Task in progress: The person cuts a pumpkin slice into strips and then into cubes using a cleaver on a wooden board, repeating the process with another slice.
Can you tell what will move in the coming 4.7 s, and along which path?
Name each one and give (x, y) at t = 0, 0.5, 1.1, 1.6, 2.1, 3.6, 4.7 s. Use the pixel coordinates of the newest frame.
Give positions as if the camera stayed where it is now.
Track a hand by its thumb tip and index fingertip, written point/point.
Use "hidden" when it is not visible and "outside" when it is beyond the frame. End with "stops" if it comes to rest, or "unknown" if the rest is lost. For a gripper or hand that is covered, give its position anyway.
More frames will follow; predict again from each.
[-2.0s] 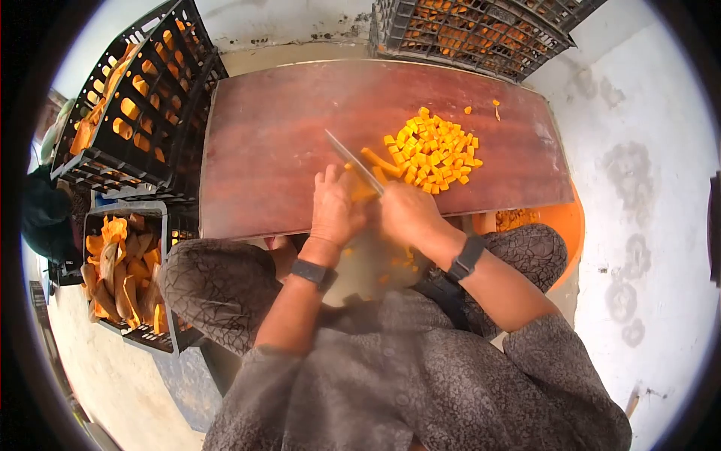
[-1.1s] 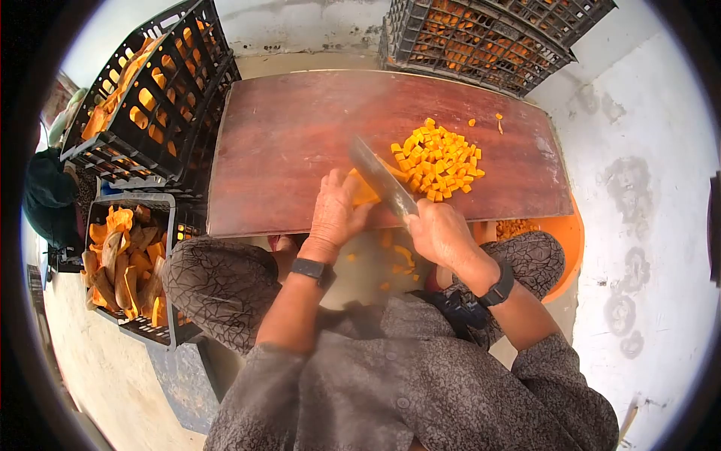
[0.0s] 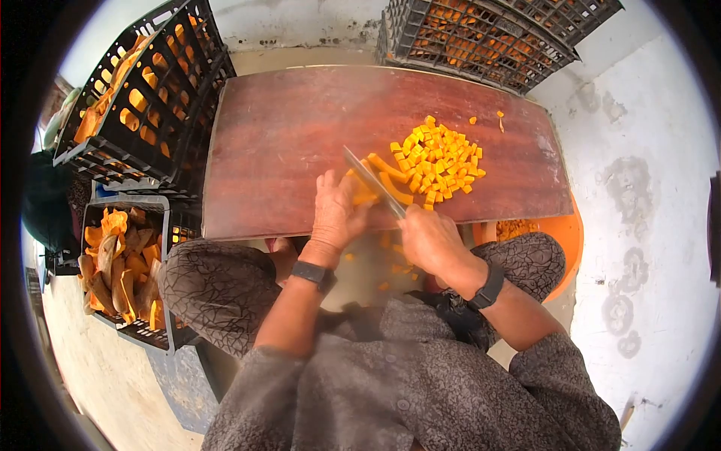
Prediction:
steel cleaver: (375, 183) (366, 174) (371, 173) (357, 162) (355, 160) (437, 167) (443, 167)
triangular pumpkin wedge: (359, 188) (359, 190) (361, 190) (357, 189) (357, 187) (304, 167) (304, 167)
left hand: (365, 202)/(354, 188) (367, 203)/(356, 188) (365, 203)/(356, 189) (366, 205)/(358, 191) (369, 205)/(362, 180) (407, 200)/(414, 172) (406, 205)/(407, 174)
right hand: (403, 226)/(413, 227) (400, 220)/(405, 217) (406, 216)/(406, 217) (387, 207)/(388, 207) (384, 207)/(386, 209) (446, 205)/(447, 209) (456, 200)/(457, 205)

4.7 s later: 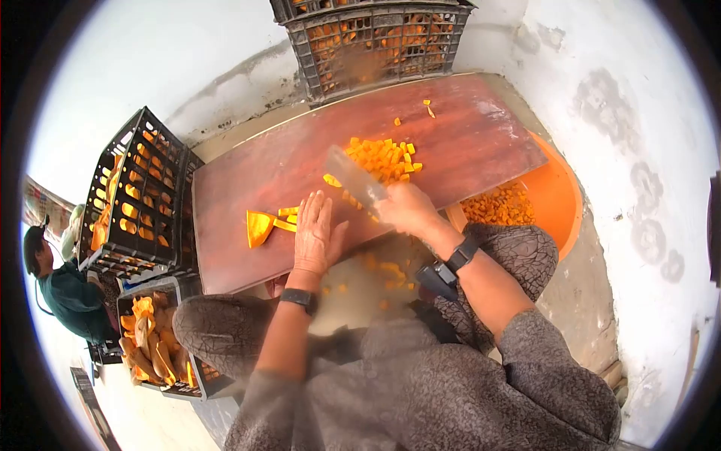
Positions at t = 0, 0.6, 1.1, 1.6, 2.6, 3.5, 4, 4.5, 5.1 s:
steel cleaver: (356, 179) (438, 185) (442, 187) (413, 186) (427, 175) (548, 205) (505, 171) (455, 157) (404, 151)
large heap of pumpkin cubes: (383, 163) (383, 163) (375, 177) (378, 171) (417, 172) (506, 210) stops
small heap of pumpkin cubes: hidden hidden hidden hidden (374, 146) (374, 146) (374, 146) (376, 149) (390, 148)
left hand: (341, 225)/(328, 199) (380, 229)/(351, 187) (380, 209)/(342, 174) (375, 177)/(347, 159) (420, 169)/(412, 152) (520, 195)/(516, 187) (389, 126)/(392, 125) (337, 130)/(333, 132) (376, 129)/(377, 124)
right hand: (379, 203)/(387, 207) (445, 200)/(441, 208) (447, 206)/(442, 213) (415, 202)/(412, 212) (416, 203)/(407, 211) (533, 228)/(532, 232) (512, 188)/(503, 198) (461, 170)/(456, 179) (409, 167)/(409, 176)

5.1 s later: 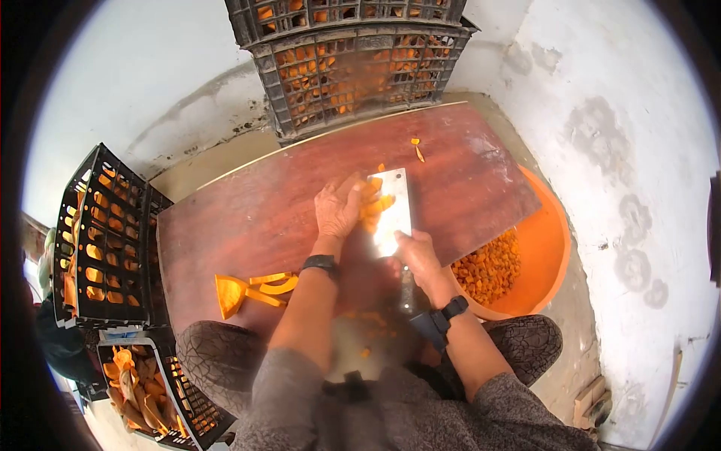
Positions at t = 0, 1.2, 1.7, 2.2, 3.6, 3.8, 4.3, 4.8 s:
steel cleaver: (390, 211) (512, 251) (552, 255) (458, 243) (345, 257) (351, 253) stops
straight pumpkin strip: (265, 298) (265, 298) (265, 298) (265, 298) (272, 299) (281, 298) (319, 277) (324, 274)
small heap of pumpkin cubes: (373, 203) (504, 247) (511, 268) hidden hidden hidden hidden hidden
left hand: (358, 185)/(358, 176) (498, 224)/(500, 219) (483, 262)/(481, 252) (372, 255)/(370, 237) (275, 312)/(275, 308) (283, 313)/(283, 309) (324, 292)/(324, 283) (324, 290)/(327, 277)
right hand: (396, 232)/(396, 241) (492, 275)/(483, 273) (537, 278)/(540, 283) (465, 275)/(460, 282) (383, 290)/(384, 288) (383, 287)/(386, 286) (377, 288)/(382, 286) (375, 285)/(386, 286)

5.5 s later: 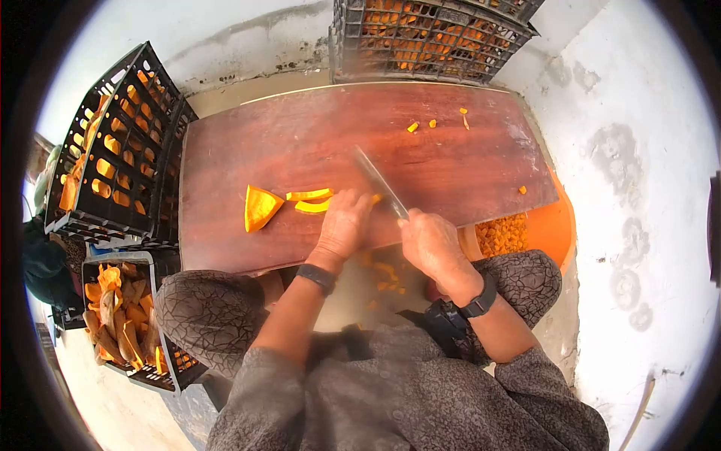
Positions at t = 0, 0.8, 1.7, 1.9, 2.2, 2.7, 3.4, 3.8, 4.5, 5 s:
steel cleaver: (380, 182) (379, 175) (374, 179) (370, 172) (391, 171) (378, 183) (382, 182) (371, 177) (376, 187) (369, 177)
right hand: (402, 222)/(412, 226) (398, 219)/(402, 222) (397, 221)/(400, 225) (393, 215)/(400, 219) (406, 210)/(414, 215) (399, 224)/(406, 228) (403, 224)/(413, 228) (396, 221)/(396, 223) (399, 231)/(408, 235) (389, 220)/(390, 222)

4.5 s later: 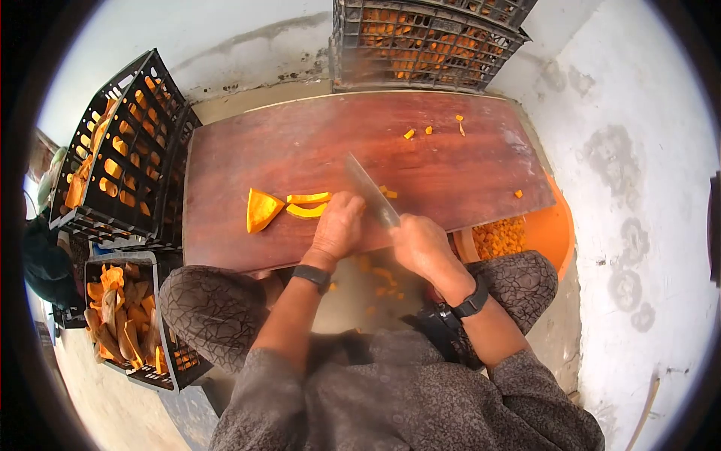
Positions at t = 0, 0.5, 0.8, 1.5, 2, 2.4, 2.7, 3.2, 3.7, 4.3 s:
steel cleaver: (372, 189) (365, 181) (379, 182) (392, 189) (393, 187) (386, 192) (381, 195) (369, 190) (369, 183) (384, 186)
curved pumpkin strip: (306, 212) (306, 212) (306, 212) (315, 213) (358, 214) (360, 211) (360, 208) (362, 204) stops
left hand: (358, 211)/(360, 207) (358, 214)/(363, 206) (347, 211)/(356, 197) (311, 222)/(314, 207) (356, 224)/(359, 206) (353, 222)/(356, 208) (354, 216)/(359, 204) (354, 214)/(361, 198) (354, 212)/(359, 199) (359, 210)/(363, 200)
right hand: (394, 232)/(403, 236) (385, 221)/(386, 224) (394, 217)/(398, 223) (407, 220)/(411, 223) (407, 223)/(412, 226) (408, 231)/(416, 236) (404, 234)/(415, 237) (399, 231)/(399, 231) (392, 228)/(390, 228) (406, 226)/(414, 230)

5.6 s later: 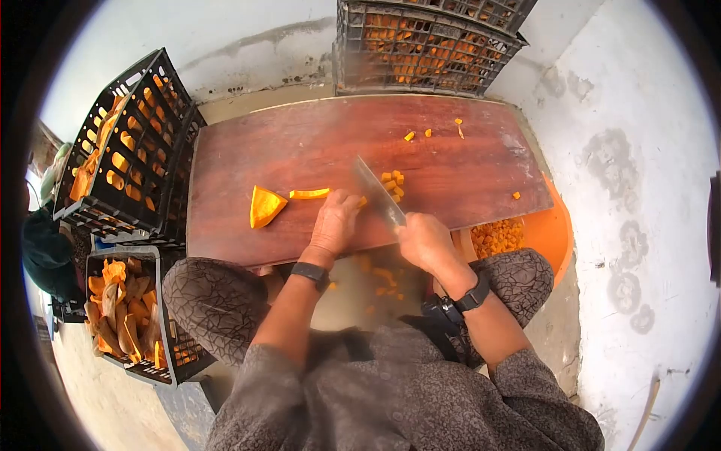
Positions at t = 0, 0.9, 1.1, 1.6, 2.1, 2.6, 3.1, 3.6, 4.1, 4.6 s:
steel cleaver: (379, 193) (378, 187) (374, 192) (362, 185) (365, 196) (400, 194) (370, 187) (364, 196) stops
thin pumpkin strip: (310, 194) (310, 194) (310, 194) (310, 194) (316, 194) (326, 195) (346, 204) stops
left hand: (355, 209)/(361, 200) (351, 208)/(357, 200) (356, 208)/(358, 204) (356, 207)/(359, 203) (310, 198)/(316, 182) (317, 203)/(322, 190) (340, 210)/(346, 200) (338, 212)/(344, 198) (323, 211)/(323, 195) (184, 213)/(175, 208)
right hand: (399, 230)/(408, 233) (395, 224)/(404, 227) (393, 232)/(403, 237) (386, 228)/(385, 229) (385, 229)/(390, 237) (411, 224)/(416, 236) (390, 225)/(401, 227) (386, 234)/(396, 236) (386, 227)/(395, 229) (387, 228)/(397, 229)

